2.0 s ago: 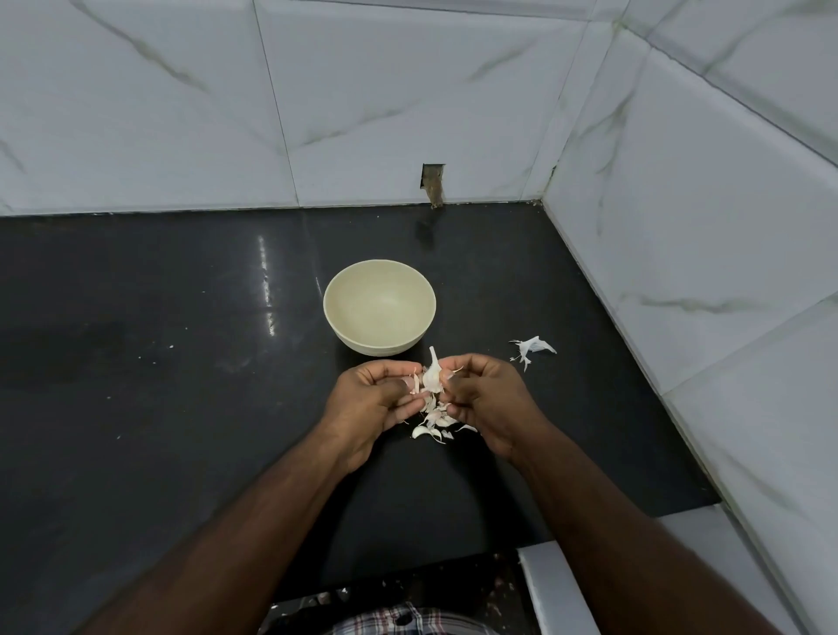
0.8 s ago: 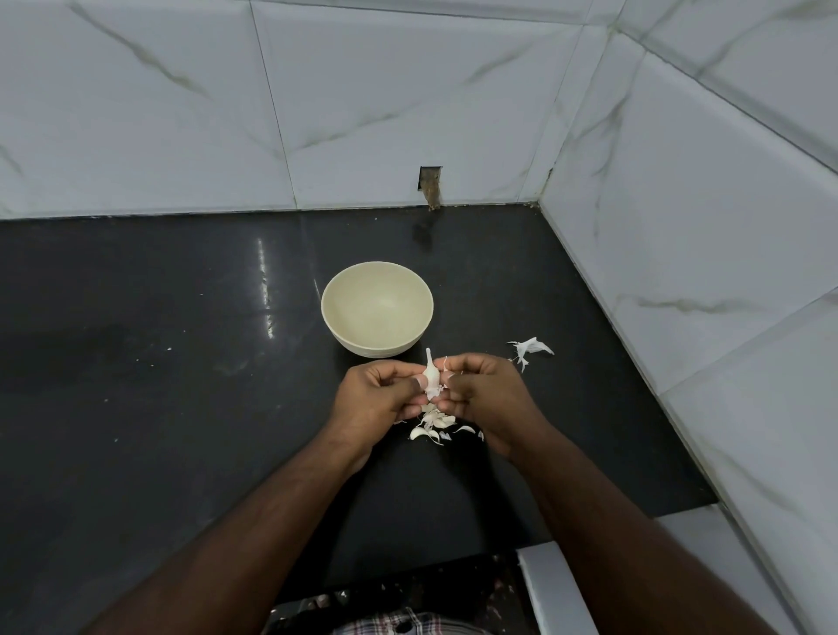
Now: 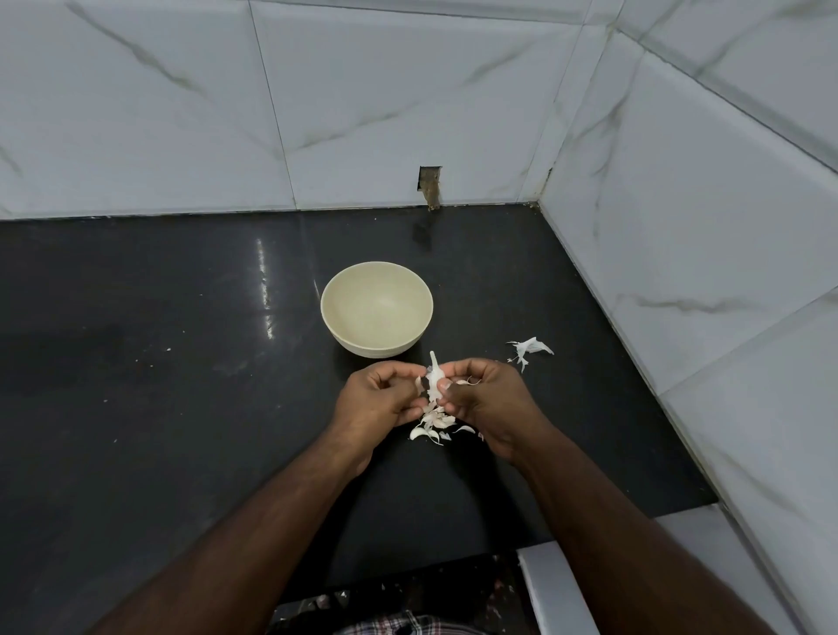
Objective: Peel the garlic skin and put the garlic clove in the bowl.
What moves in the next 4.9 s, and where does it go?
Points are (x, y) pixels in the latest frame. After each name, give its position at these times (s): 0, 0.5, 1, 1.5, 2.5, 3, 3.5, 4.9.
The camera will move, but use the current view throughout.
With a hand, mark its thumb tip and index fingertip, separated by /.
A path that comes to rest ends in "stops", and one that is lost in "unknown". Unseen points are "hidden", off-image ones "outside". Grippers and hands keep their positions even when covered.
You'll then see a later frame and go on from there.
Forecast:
left hand: (419, 385)/(427, 376) (427, 391)/(428, 386) (427, 390)/(425, 390) (414, 390)/(418, 382) (413, 393)/(418, 387) (415, 388)/(411, 391) (428, 380)/(432, 375) (422, 376)/(429, 374)

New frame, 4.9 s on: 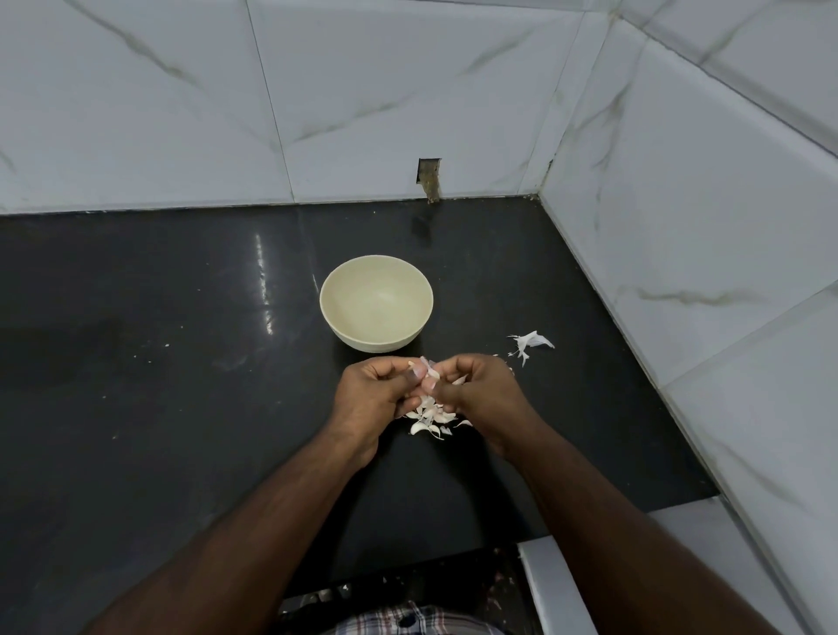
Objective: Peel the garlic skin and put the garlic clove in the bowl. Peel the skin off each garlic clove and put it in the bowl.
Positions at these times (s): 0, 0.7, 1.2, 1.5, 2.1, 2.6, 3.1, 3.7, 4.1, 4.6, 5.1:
white garlic bulb piece: (429, 377) (414, 372) (418, 374) (418, 379) (413, 375) (421, 378) hidden hidden hidden hidden hidden
left hand: (422, 369)/(429, 366) (407, 363)/(416, 363) (419, 371)/(422, 363) (422, 379)/(421, 368) (422, 384)/(416, 370) (427, 383)/(424, 370) (417, 382)/(428, 368) (414, 391)/(419, 370) (411, 393)/(418, 370) (431, 391)/(435, 369) (417, 427)/(416, 371)
right hand: (426, 383)/(430, 381) (458, 389)/(429, 374) (431, 378)/(428, 385) (445, 384)/(435, 380) (447, 377)/(444, 369) (437, 380)/(431, 376) (510, 354)/(507, 361) (504, 359)/(490, 354) (497, 363)/(480, 351) (485, 396)/(486, 401) (434, 389)/(426, 393)

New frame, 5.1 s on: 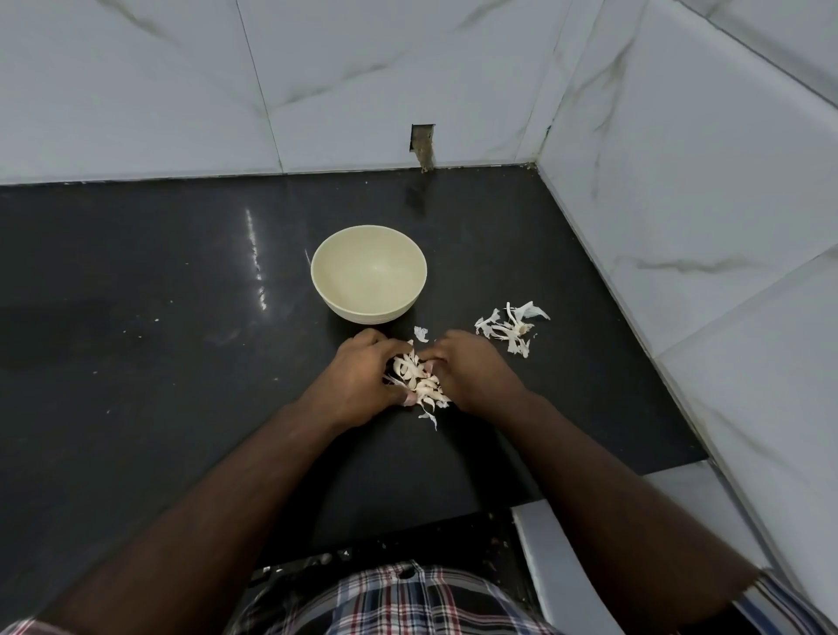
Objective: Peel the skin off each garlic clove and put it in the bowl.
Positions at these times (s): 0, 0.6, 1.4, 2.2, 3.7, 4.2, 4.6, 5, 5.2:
left hand: (412, 400)/(410, 345) (425, 406)/(418, 342) (437, 394)/(445, 370) (430, 379)/(441, 357) (380, 371)/(387, 375) (384, 363)/(389, 365) (383, 363)/(390, 366) (399, 360)/(396, 371) (405, 354)/(404, 364)
right hand: (429, 362)/(421, 366) (458, 347)/(438, 340) (449, 399)/(452, 400) (470, 363)/(484, 372) (424, 370)/(411, 360) (404, 369)/(394, 355) (421, 360)/(416, 361) (410, 371)/(410, 351) (410, 362)/(410, 365)

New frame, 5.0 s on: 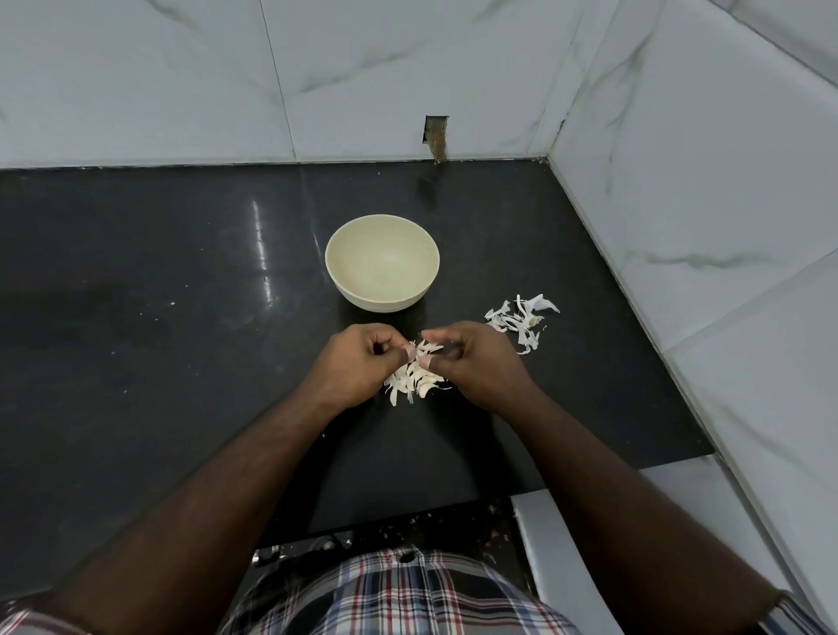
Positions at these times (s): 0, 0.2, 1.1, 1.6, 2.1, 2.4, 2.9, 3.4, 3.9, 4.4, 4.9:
small garlic clove: hidden hidden hidden hidden (423, 350) (420, 339) (432, 333) (426, 324) (429, 317) (431, 309) (430, 307)
left hand: (412, 347)/(409, 358) (418, 342)/(416, 351) (427, 364)/(432, 352) (408, 365)/(421, 349) (419, 350)/(429, 338) (416, 340)/(418, 330) (429, 332)/(428, 331) (418, 321)/(416, 316) (424, 316)/(427, 313) (430, 310)/(433, 310) (427, 317)/(433, 302)
right hand: (422, 358)/(422, 339) (422, 349)/(422, 353) (473, 340)/(468, 335) (435, 366)/(425, 366) (437, 349)/(417, 342) (428, 336)/(420, 329) (430, 330)/(427, 328) (432, 325)/(432, 317) (427, 326)/(429, 308) (428, 317)/(430, 306) (434, 309)/(437, 300)

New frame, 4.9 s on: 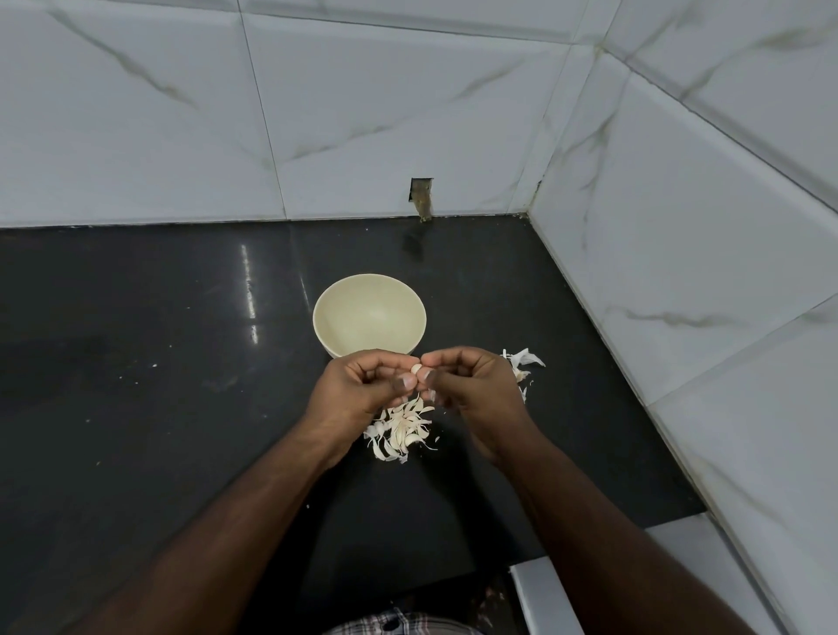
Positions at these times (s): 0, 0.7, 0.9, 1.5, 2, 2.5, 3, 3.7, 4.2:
left hand: (414, 381)/(420, 367) (420, 387)/(424, 373) (423, 385)/(427, 370) (421, 375)/(410, 375) (422, 378)/(422, 378) stops
right hand: (421, 374)/(423, 365) (432, 386)/(427, 387) (434, 383)/(429, 384) (421, 384)/(416, 364) (414, 389)/(421, 372) (417, 389)/(417, 372) (417, 396)/(426, 384) (424, 386)/(418, 370) (425, 383)/(420, 373)

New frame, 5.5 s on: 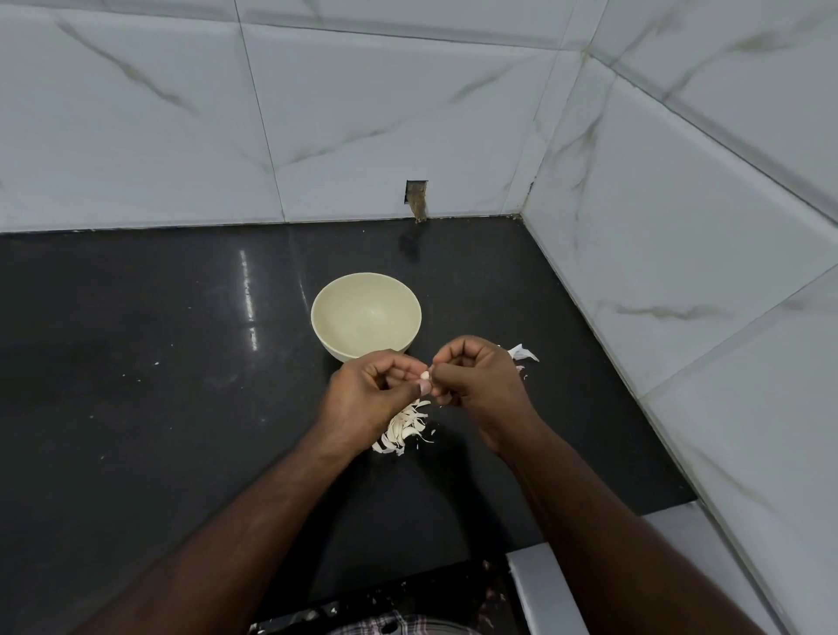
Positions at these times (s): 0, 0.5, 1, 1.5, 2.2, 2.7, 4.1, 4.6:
left hand: (427, 386)/(428, 374) (422, 375)/(423, 363) (420, 376)/(421, 362) (414, 376)/(419, 364) (415, 376)/(425, 364) (420, 378)/(425, 364) (418, 378)/(422, 365) (413, 371)/(424, 365)
right hand: (436, 382)/(437, 369) (491, 368)/(482, 356) (432, 378)/(425, 377) (430, 384)/(428, 386) (426, 377)/(423, 377) (449, 354)/(449, 366) (436, 372)/(428, 381) (450, 368)/(446, 377)

